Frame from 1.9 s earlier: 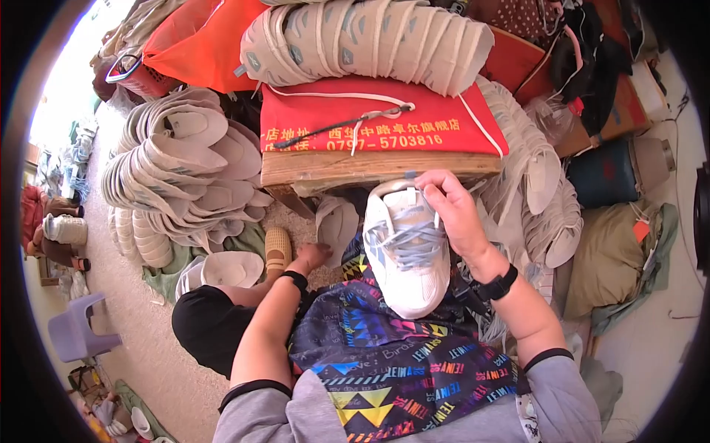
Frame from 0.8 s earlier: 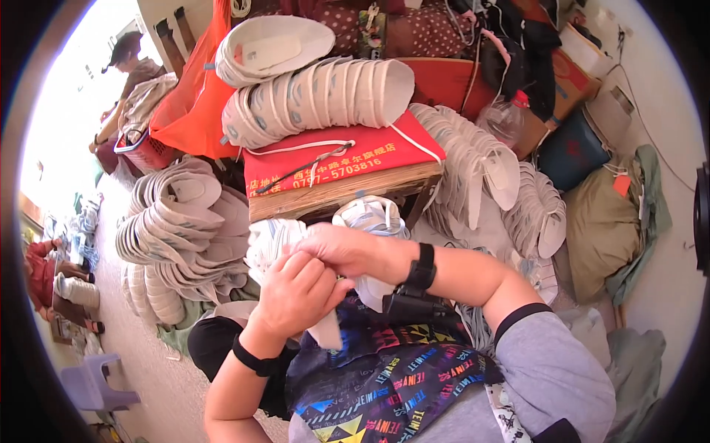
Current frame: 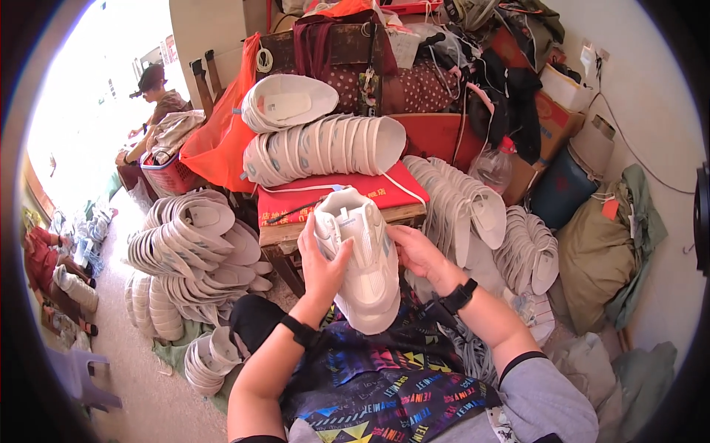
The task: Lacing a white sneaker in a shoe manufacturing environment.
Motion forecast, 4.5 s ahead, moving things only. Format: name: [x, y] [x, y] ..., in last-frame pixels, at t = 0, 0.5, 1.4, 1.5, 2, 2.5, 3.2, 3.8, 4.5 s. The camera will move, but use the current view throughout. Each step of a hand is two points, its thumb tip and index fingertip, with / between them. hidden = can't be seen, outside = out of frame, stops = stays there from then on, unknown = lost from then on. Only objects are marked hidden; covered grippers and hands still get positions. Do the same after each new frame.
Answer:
white sneaker upper, fully laced: [372, 316] [382, 329] hidden hidden hidden hidden hidden hidden hidden
white sneaker upper with blue logo: [358, 248] [363, 271] [356, 272] [357, 276] hidden hidden [363, 271] stops
light blue-grey shoelace: hidden hidden hidden hidden hidden hidden [470, 299] [411, 258] [367, 284]
left hand: [349, 243]/[313, 213] [348, 261]/[317, 235] [340, 258]/[323, 239] [340, 257]/[323, 241] unknown
right hand: [388, 225]/[375, 231] [362, 227]/[368, 214] [444, 286]/[443, 293] [470, 311]/[472, 318] [460, 331]/[463, 330] [463, 324]/[467, 320] [473, 293]/[472, 294] [451, 239]/[455, 236] [376, 277]/[366, 270]

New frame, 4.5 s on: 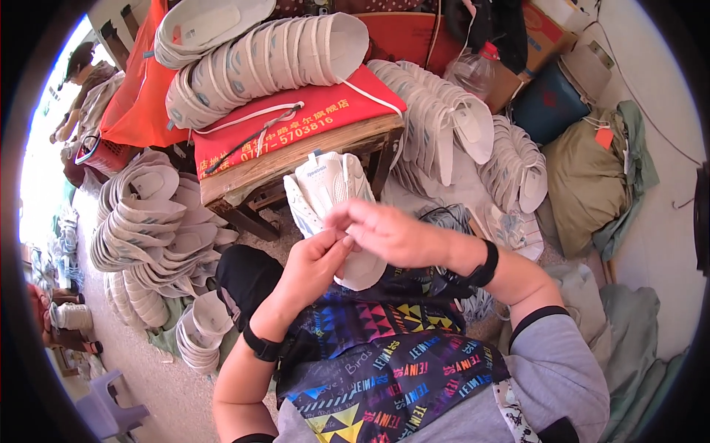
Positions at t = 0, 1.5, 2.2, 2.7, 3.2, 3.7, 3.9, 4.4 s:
white sneaker upper with blue logo: [333, 205] [337, 216] stops
light blue-grey shoelace: [342, 234] [335, 218] [344, 225] [352, 223] [344, 216] stops
left hand: [348, 239]/[353, 252] [326, 224]/[323, 211] [148, 358]/[146, 358] [142, 387]/[150, 389] [235, 252]/[237, 242] [325, 230]/[324, 243] [324, 229]/[323, 243] [320, 233]/[315, 211]
right hand: [353, 223]/[338, 215] [347, 218]/[348, 212] [447, 228]/[447, 226] [550, 241]/[548, 238] [450, 198]/[449, 186] [368, 213]/[371, 217] stops

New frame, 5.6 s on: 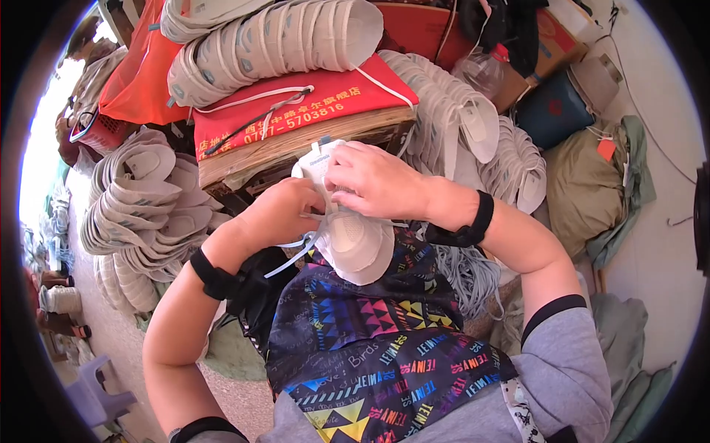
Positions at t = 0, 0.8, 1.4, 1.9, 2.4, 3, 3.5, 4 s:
light blue-grey shoelace: [327, 221] [325, 219] [329, 215] [351, 203] stops
left hand: [311, 224]/[318, 211] [318, 210]/[315, 206] [316, 170]/[312, 172] [346, 206]/[338, 168] [338, 206]/[353, 160] [346, 206]/[355, 161] [342, 207]/[349, 162] [349, 202]/[343, 164]
right hand: [342, 195]/[342, 185] [347, 191]/[340, 177] [371, 205]/[362, 189] [371, 213]/[365, 190] [374, 215]/[370, 194] [370, 213]/[371, 194] [370, 214]/[361, 189] [367, 214]/[369, 194]

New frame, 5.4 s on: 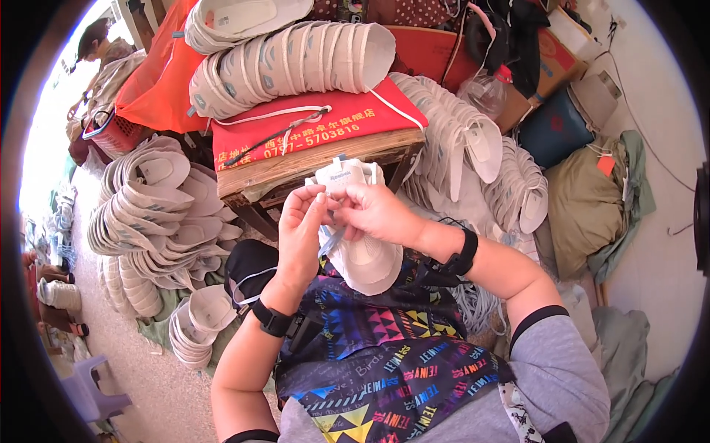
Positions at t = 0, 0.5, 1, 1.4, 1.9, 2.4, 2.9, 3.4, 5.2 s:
light blue-grey shoelace: [334, 237] [329, 242] [420, 138] [316, 170] [335, 226] [341, 223] [345, 222] [337, 221] [357, 222]
left hand: [321, 197]/[324, 190] [292, 194]/[312, 186] [375, 237]/[390, 235] [216, 157]/[258, 211] [310, 238]/[310, 247] [333, 240]/[332, 246] [317, 235]/[312, 247] [270, 169]/[268, 196] [96, 292]/[98, 295]

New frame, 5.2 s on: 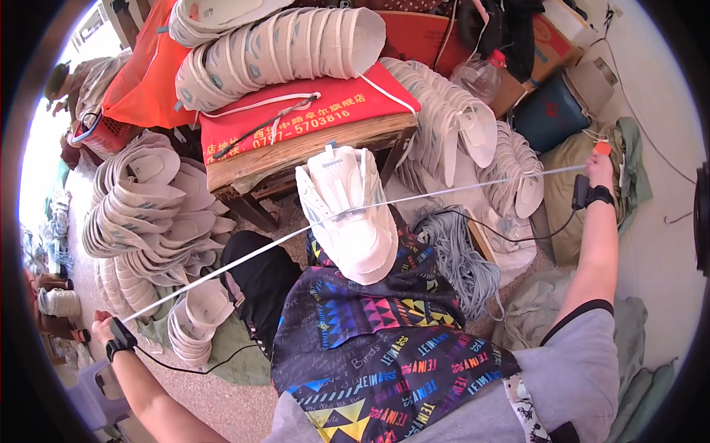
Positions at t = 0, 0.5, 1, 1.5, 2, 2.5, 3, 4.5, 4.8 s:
light blue-grey shoelace: [349, 210] [345, 210] [346, 209] [346, 214] [345, 213] [346, 212] [345, 213] [334, 223] [328, 235]
left hand: [93, 300]/[95, 304] [289, 214]/[298, 213] [322, 217]/[325, 239] [319, 217]/[318, 232] [322, 212]/[321, 229] [317, 224]/[318, 205] [326, 216]/[315, 212] [314, 184]/[322, 196] [296, 191]/[300, 186]
right hand: [574, 144]/[573, 140] [397, 177]/[391, 174] [371, 201]/[374, 204] [366, 203]/[374, 200] [371, 203]/[373, 202] [366, 198]/[358, 190] [355, 204]/[357, 195] [333, 182]/[332, 193] [332, 194]/[327, 189]

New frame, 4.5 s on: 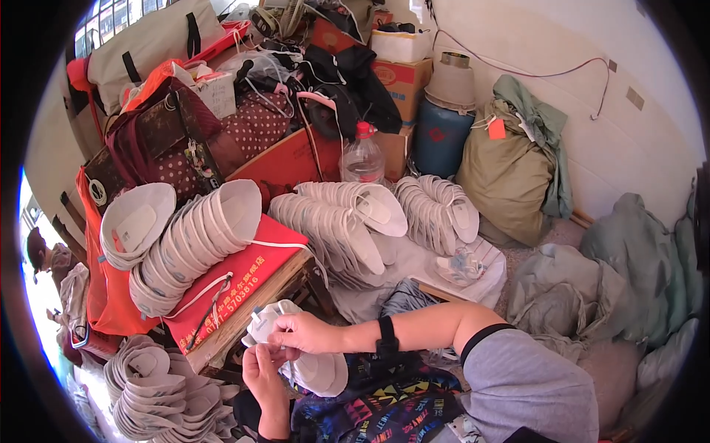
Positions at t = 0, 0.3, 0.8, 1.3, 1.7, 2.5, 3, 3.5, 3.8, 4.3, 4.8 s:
light blue-grey shoelace: [288, 365] [290, 375] [287, 370] [229, 314] [242, 341] [278, 355] [278, 354] [272, 352] stops
left hand: [258, 345]/[270, 350] [249, 355]/[253, 348] [249, 352]/[259, 343] [265, 345]/[292, 327] [209, 375]/[245, 390] [284, 369]/[286, 372] [256, 377]/[260, 380] [257, 367]/[256, 359] [272, 367]/[255, 358] [266, 356]/[259, 350] [273, 362]/[265, 358]
right hand: [269, 338]/[276, 344] [274, 347]/[270, 343] [281, 350]/[275, 346] [115, 79]/[114, 80] [256, 245]/[254, 240] [304, 347]/[302, 340] [312, 333]/[315, 333] [318, 346]/[320, 341] [317, 340]/[318, 336] stops

